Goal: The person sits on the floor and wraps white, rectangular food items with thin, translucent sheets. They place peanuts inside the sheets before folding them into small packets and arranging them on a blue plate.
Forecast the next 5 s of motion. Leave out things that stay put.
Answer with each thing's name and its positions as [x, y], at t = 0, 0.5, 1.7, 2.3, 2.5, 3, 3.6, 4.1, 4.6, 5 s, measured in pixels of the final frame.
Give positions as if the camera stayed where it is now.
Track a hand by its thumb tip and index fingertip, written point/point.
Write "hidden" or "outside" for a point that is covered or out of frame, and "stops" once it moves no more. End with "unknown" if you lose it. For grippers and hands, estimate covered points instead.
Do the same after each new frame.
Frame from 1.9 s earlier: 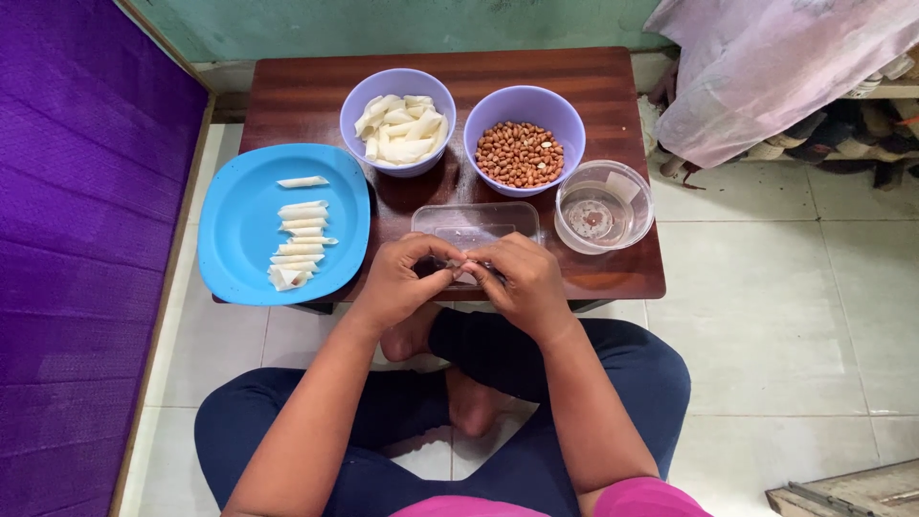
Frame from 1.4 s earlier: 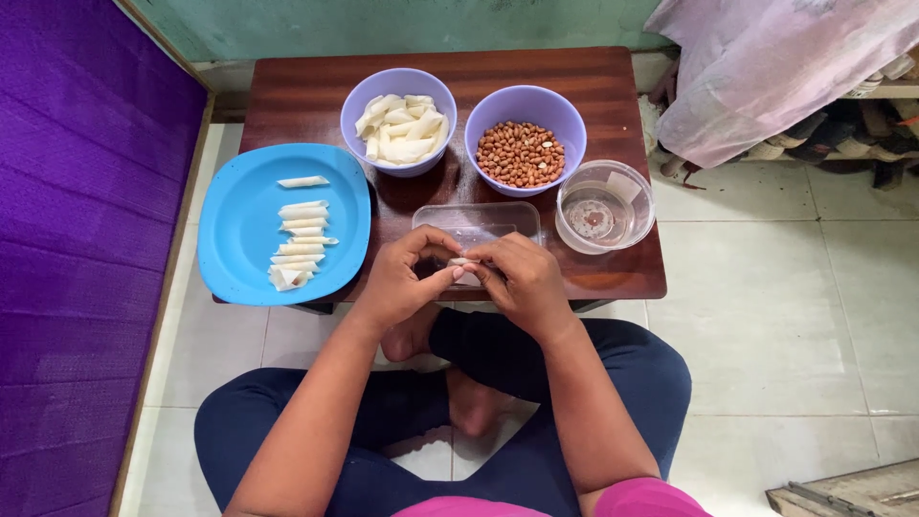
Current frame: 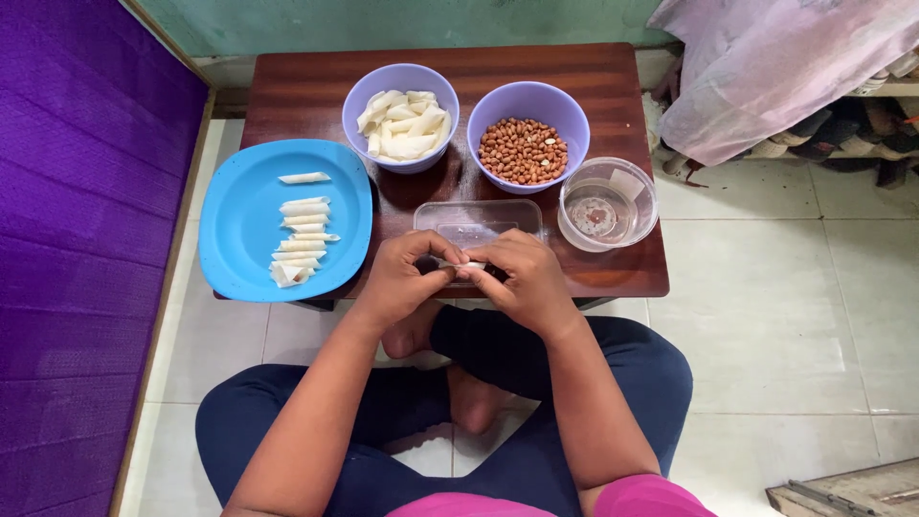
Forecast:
left hand: [459, 275]/[458, 266] [456, 275]/[457, 260] [466, 273]/[462, 257] [462, 273]/[451, 256] [462, 274]/[454, 254] [465, 272]/[458, 243] [468, 275]/[463, 251] [468, 279]/[467, 253] [463, 274]/[464, 259] [466, 275]/[467, 261]
right hand: [460, 269]/[462, 253] [466, 267]/[467, 258] [471, 262]/[474, 266] [472, 267]/[470, 256] [472, 265]/[475, 258] [472, 270]/[475, 268] stops

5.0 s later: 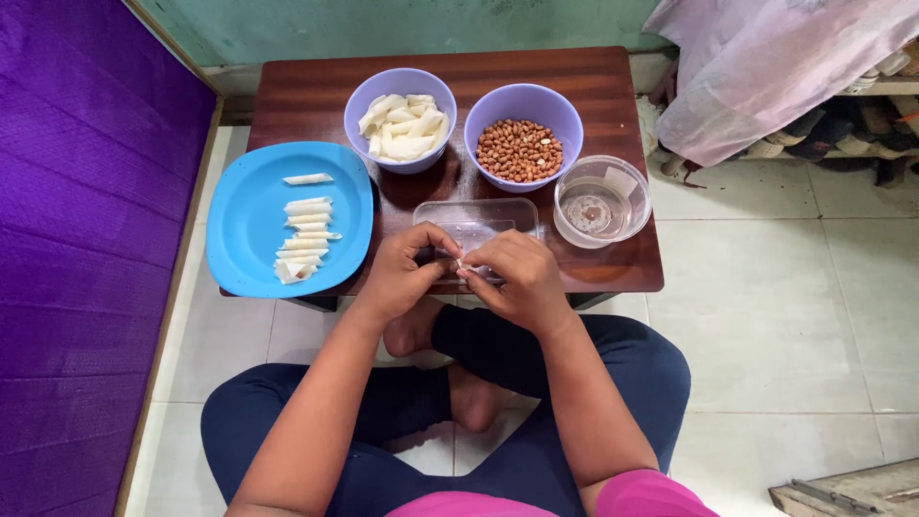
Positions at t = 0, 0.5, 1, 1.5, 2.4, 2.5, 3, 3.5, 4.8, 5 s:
left hand: [460, 269]/[461, 254] [458, 274]/[463, 256] [458, 269]/[455, 248] [461, 274]/[457, 241] [457, 267]/[457, 245] [456, 266]/[458, 246] [455, 269]/[462, 247] [456, 268]/[461, 249] [460, 268]/[457, 238] [456, 265]/[452, 237]

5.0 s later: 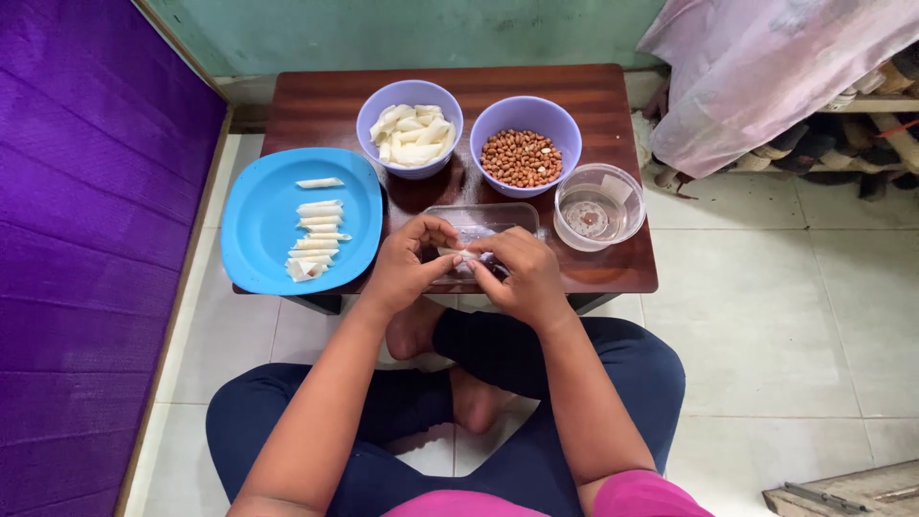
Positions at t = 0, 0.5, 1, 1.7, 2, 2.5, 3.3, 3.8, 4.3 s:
white rolled pastry wrapper: [461, 254] [454, 253] [445, 248] [452, 245] [448, 242] [447, 247] [458, 257] [457, 265] [436, 279]
left hand: [460, 263]/[456, 236] [460, 266]/[457, 231] [459, 261]/[460, 232] [460, 263]/[455, 221] [449, 251]/[441, 211] [447, 250]/[441, 211] [457, 261]/[456, 228] [451, 273]/[445, 259] [434, 279]/[430, 278]
right hand: [470, 258]/[472, 249] [468, 263]/[470, 260] [468, 264]/[466, 246] [463, 269]/[467, 247] [463, 271]/[473, 247] [459, 281]/[462, 265] [469, 265]/[470, 246] [463, 269]/[479, 260] [435, 270]/[445, 272]

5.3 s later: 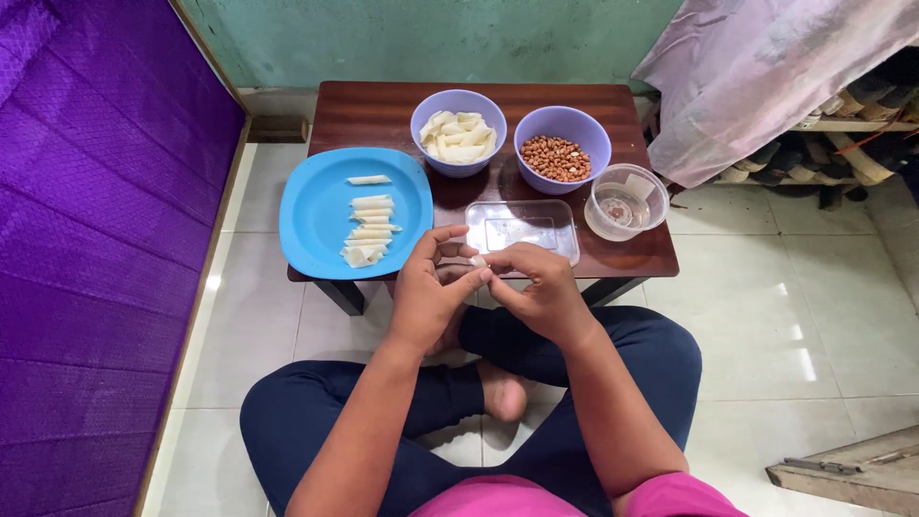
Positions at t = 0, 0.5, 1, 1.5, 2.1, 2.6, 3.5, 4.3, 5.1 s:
white rolled pastry wrapper: [478, 263] [486, 279] [508, 301] [509, 297] [512, 268] [460, 218] [386, 193] hidden hidden
left hand: [488, 273]/[464, 227] [492, 292]/[485, 247] [508, 314]/[506, 268] [513, 323]/[514, 266] [512, 281]/[525, 248] [445, 235]/[444, 200] [343, 197]/[347, 175] [336, 204]/[334, 166] [352, 215]/[363, 195]
right hand: [483, 273]/[478, 265] [491, 298]/[482, 268] [507, 315]/[517, 299] [520, 322]/[524, 304] [515, 282]/[520, 266] [462, 225]/[467, 210] [393, 188]/[382, 179] [355, 178]/[358, 185] [383, 192]/[370, 196]

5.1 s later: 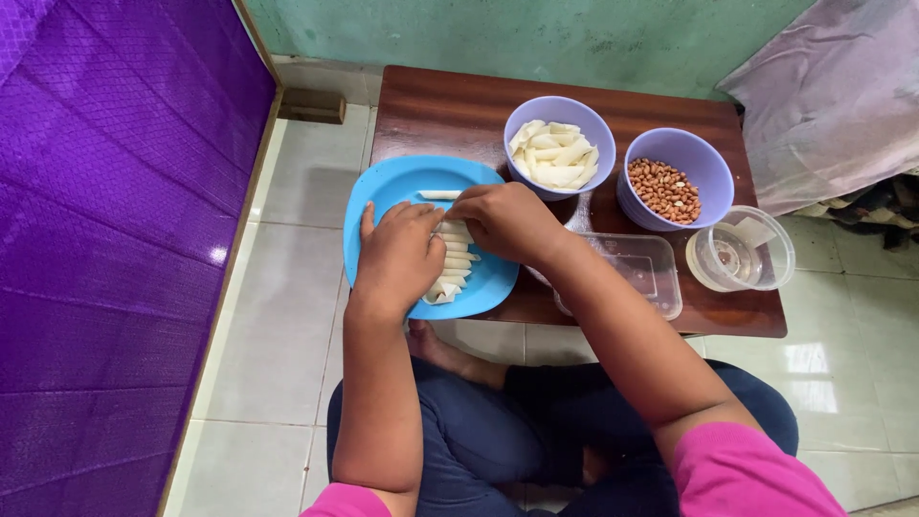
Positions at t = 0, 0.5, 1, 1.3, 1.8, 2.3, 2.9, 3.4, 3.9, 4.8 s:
left hand: [432, 240]/[442, 214] [432, 242]/[440, 211] [447, 254]/[455, 218] [515, 279]/[499, 231] [578, 318]/[557, 253] [604, 285]/[597, 210] [553, 244]/[553, 199] [553, 239]/[557, 203] [557, 239]/[558, 204] [567, 242]/[563, 195]
right hand: [470, 217]/[453, 219] [478, 222]/[466, 218] [499, 253]/[484, 232] [534, 283]/[528, 259] [606, 323]/[608, 299] [627, 280]/[635, 240] [574, 229]/[566, 205] [571, 181]/[562, 179] [563, 157]/[552, 158] [581, 148]/[584, 144]

